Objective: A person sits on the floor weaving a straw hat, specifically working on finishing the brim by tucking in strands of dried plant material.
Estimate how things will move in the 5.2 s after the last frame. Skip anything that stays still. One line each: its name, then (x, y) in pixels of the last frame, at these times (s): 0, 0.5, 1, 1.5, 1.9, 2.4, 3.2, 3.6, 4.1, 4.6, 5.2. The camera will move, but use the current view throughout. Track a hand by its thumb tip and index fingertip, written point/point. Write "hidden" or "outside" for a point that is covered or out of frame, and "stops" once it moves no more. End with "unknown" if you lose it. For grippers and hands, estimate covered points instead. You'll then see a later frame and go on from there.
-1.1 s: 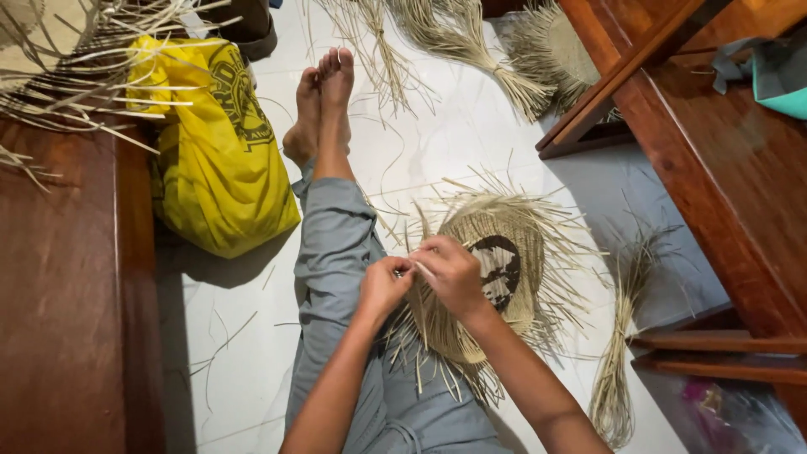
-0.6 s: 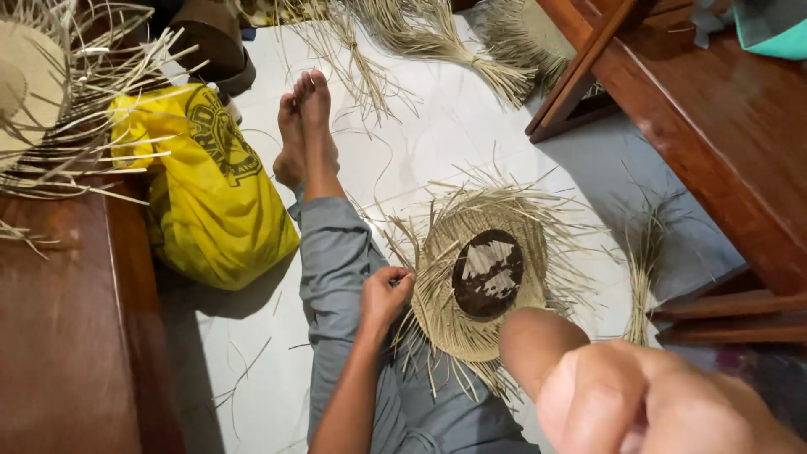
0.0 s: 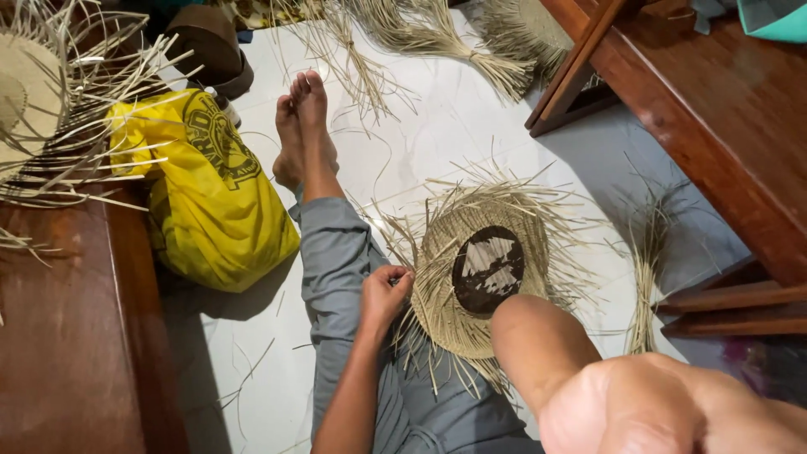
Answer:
unfinished straw hat with dark patterned crown: (484, 271) (487, 270) (488, 270) (479, 259) (473, 254) (464, 252) (460, 256) (461, 255) (463, 262) (459, 261) (451, 261)
left hand: (411, 279)/(408, 276) (413, 279)/(411, 278) (414, 276)/(412, 273) (407, 270)/(404, 265) (410, 270)/(406, 267) (406, 264)/(406, 268) (398, 268)/(389, 263) (402, 273)/(400, 276) (395, 276)/(396, 276) (392, 276)/(396, 274) (390, 274)/(390, 274)
right hand: (595, 452)/(558, 448) (657, 414)/(593, 394) (628, 354)/(569, 333) (413, 268)/(412, 259) (413, 263)/(412, 256) (405, 274)/(406, 276) (404, 260)/(401, 257) (394, 301)/(385, 301) (402, 288)/(410, 282) (407, 279)/(413, 277) (427, 253)/(423, 244)

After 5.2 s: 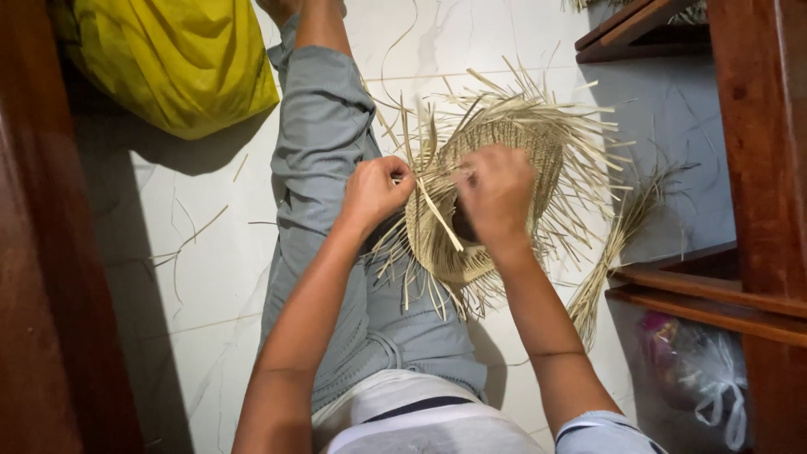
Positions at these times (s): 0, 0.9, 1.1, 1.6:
right hand: (459, 175)/(462, 164) (416, 182)/(414, 180) (416, 186)/(413, 187) (408, 169)/(416, 166)

